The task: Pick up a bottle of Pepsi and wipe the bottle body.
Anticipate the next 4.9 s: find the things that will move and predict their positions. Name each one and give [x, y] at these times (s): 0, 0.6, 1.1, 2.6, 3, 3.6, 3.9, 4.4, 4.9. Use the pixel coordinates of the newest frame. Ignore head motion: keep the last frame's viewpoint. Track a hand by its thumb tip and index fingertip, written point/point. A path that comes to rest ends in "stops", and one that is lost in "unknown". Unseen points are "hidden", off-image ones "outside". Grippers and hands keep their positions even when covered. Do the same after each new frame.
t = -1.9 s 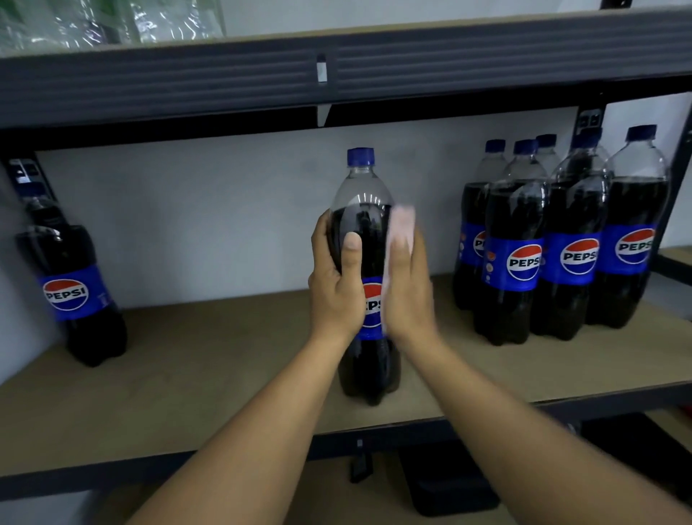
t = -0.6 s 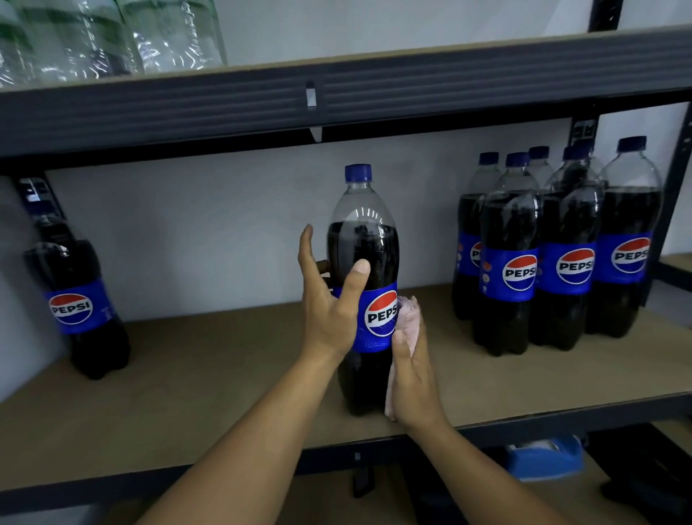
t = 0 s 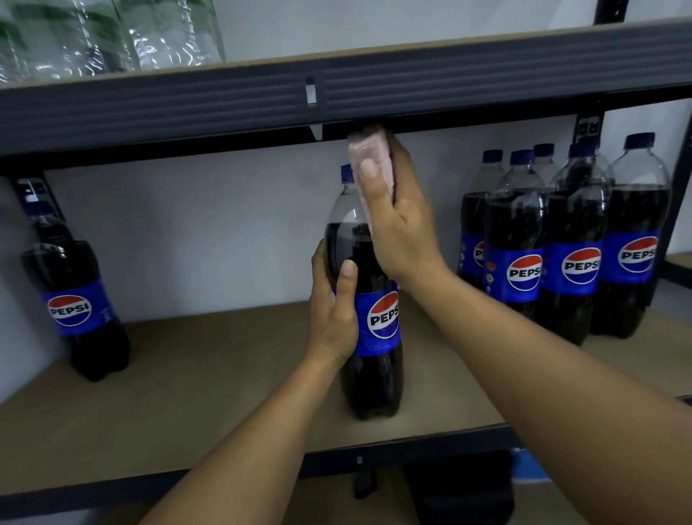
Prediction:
large Pepsi bottle: [365, 294] [372, 292] [378, 291] [382, 289] stops
pink cloth: [371, 173] [400, 212] [408, 336] [413, 320] [392, 195] [417, 351] [416, 350] [404, 202] [416, 329]
left hand: [353, 261]/[342, 239] [360, 261]/[339, 236] [357, 263]/[339, 235] [381, 265]/[346, 234] [379, 265]/[344, 238] [370, 274]/[339, 240] [395, 272]/[337, 232] [372, 269]/[348, 238] [370, 271]/[347, 239]
right hand: [370, 164]/[377, 135] [406, 189]/[393, 176] [408, 311]/[402, 287] [411, 296]/[405, 271] [399, 170]/[394, 155] [419, 327]/[403, 309] [414, 332]/[421, 302] [390, 185]/[407, 165] [417, 297]/[401, 288]

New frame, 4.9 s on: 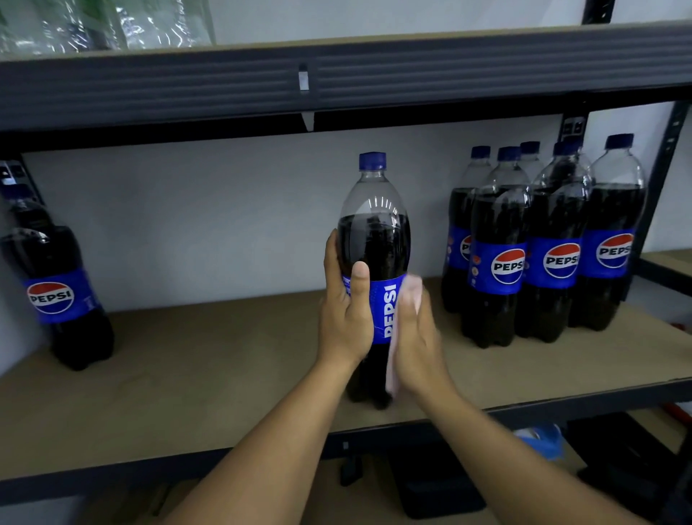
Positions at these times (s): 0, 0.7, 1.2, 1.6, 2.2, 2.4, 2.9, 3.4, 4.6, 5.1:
pink cloth: [403, 319] [405, 337] [411, 335] [408, 311] [406, 336] [412, 259] [404, 295] [405, 333] [406, 333] [401, 214]
left hand: [359, 262]/[337, 230] [353, 264]/[336, 232] [392, 265]/[333, 221] [374, 259]/[339, 232] stops
right hand: [405, 288]/[389, 279] [407, 314]/[400, 291] [410, 319]/[415, 293] [400, 297]/[411, 268] [403, 313]/[400, 288] [402, 243]/[400, 228] [395, 290]/[416, 252] [402, 326]/[407, 294] [402, 315]/[392, 293] [399, 202]/[403, 173]

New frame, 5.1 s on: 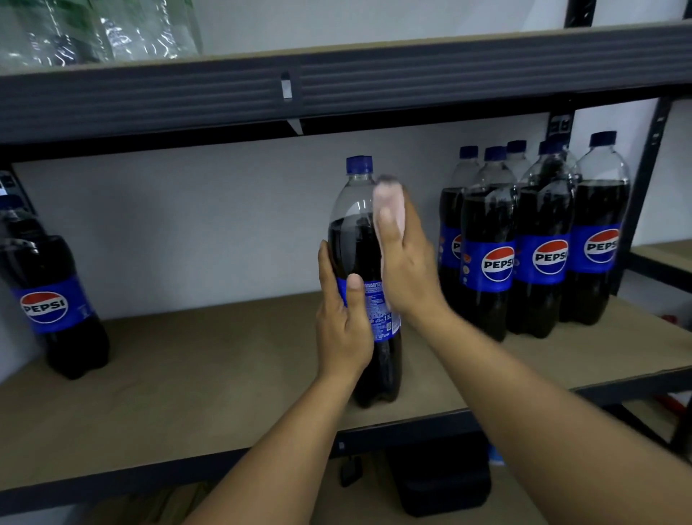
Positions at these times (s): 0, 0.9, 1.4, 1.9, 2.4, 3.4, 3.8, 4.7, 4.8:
large Pepsi bottle: [369, 283] [370, 283] [372, 284] [369, 284] [371, 281] [372, 278] [368, 277] [378, 277] [390, 275]
pink cloth: [388, 217] [398, 323] [389, 221] [383, 189] [402, 329] [404, 305] [388, 218] [400, 326] [406, 335]
right hand: [386, 205]/[390, 175] [391, 322]/[413, 282] [384, 214]/[397, 184] [380, 174]/[386, 157] [401, 322]/[411, 288] [402, 290]/[408, 267] [390, 221]/[403, 188] [397, 305]/[411, 282] [407, 314]/[414, 291]

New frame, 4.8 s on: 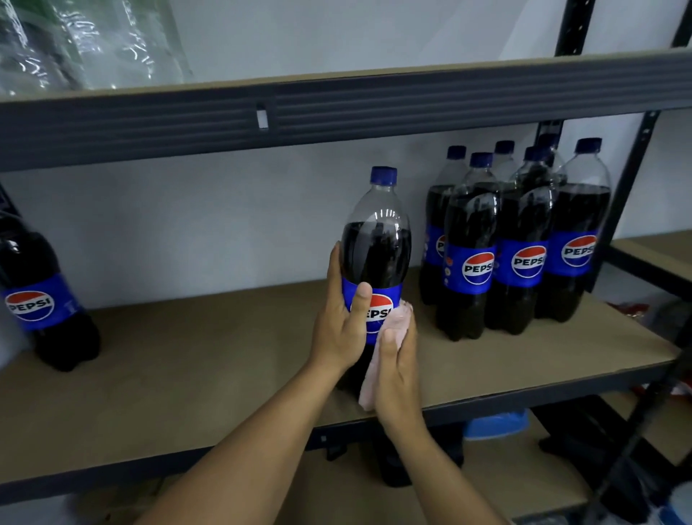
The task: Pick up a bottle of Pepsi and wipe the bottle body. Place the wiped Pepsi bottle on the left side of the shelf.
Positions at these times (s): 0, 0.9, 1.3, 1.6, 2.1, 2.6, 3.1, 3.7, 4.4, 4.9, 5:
large Pepsi bottle: [373, 285] [453, 301] [450, 297] [432, 293] [395, 286] [350, 287] [353, 292] [274, 302] outside outside outside
pink cloth: [386, 344] [519, 224] [509, 218] [501, 216] [452, 214] [387, 316] [406, 342] [429, 350] stops
left hand: [371, 277]/[339, 242] [457, 308]/[435, 248] [463, 315]/[429, 248] [441, 302]/[415, 243] [407, 288]/[372, 239] [348, 281]/[324, 244] [352, 285]/[323, 246] [290, 346]/[272, 305] [26, 379]/[3, 345] outside outside
right hand: [388, 323]/[397, 297] [506, 191]/[501, 184] [498, 183]/[492, 187] [474, 195]/[469, 182] [433, 209]/[460, 181] [374, 314]/[396, 283] [403, 339]/[419, 319] [299, 345]/[315, 310] [40, 388]/[77, 342] outside/[39, 344] [2, 391]/[40, 342]

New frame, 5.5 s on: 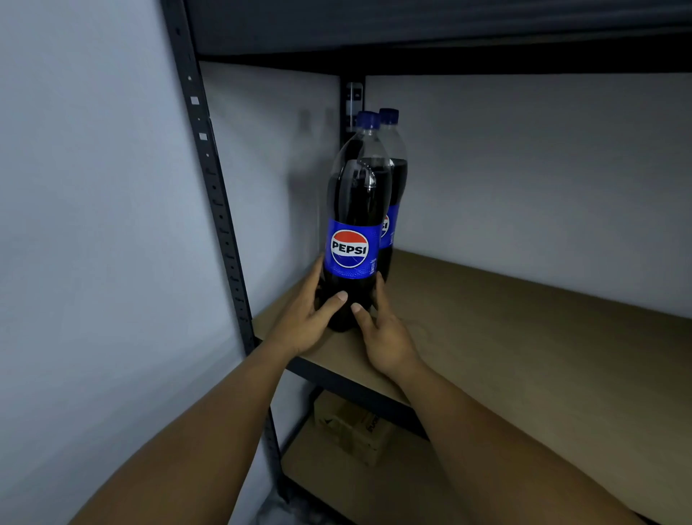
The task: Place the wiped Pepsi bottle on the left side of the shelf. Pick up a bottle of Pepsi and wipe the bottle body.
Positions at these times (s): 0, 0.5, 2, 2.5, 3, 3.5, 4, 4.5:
large Pepsi bottle: [355, 225] [356, 224] [358, 220] [355, 222] [362, 253] stops
left hand: [348, 287]/[331, 250] [350, 292]/[331, 252] [348, 291]/[330, 252] [341, 293]/[319, 274] [499, 301]/[496, 306] outside outside outside
right hand: [355, 304]/[378, 269] [357, 305]/[378, 273] [364, 300]/[377, 280] [368, 305]/[376, 294] [590, 325]/[589, 329] outside outside outside

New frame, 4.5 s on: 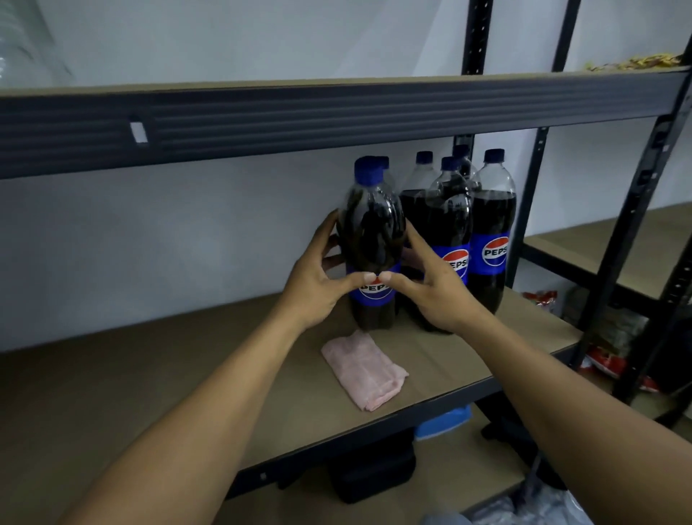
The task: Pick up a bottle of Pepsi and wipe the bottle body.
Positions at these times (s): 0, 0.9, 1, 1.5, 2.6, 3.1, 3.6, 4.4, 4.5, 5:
pink cloth: [364, 369] [364, 369] [351, 360] [351, 271] [290, 229] [310, 287] [307, 345] [296, 246] [276, 215] [309, 347]
large Pepsi bottle: [373, 254] [285, 292] [290, 292] [312, 293] [290, 298] [292, 298] [292, 296] [285, 296] [284, 296] [291, 293]
left hand: [374, 276]/[340, 212] [270, 307]/[243, 245] [274, 304]/[250, 247] [303, 290]/[279, 244] [268, 276]/[249, 251] [260, 270]/[251, 251] [265, 274]/[247, 251] [251, 283]/[234, 257] [252, 285]/[228, 258] [264, 286]/[239, 257]
right hand: [381, 276]/[401, 218] [326, 327]/[330, 322] [325, 372]/[344, 359] [349, 258]/[343, 258] [295, 199]/[297, 187] [311, 256]/[296, 253] [306, 316]/[310, 291] [299, 224]/[286, 223] [282, 194]/[274, 182] [308, 324]/[310, 301]

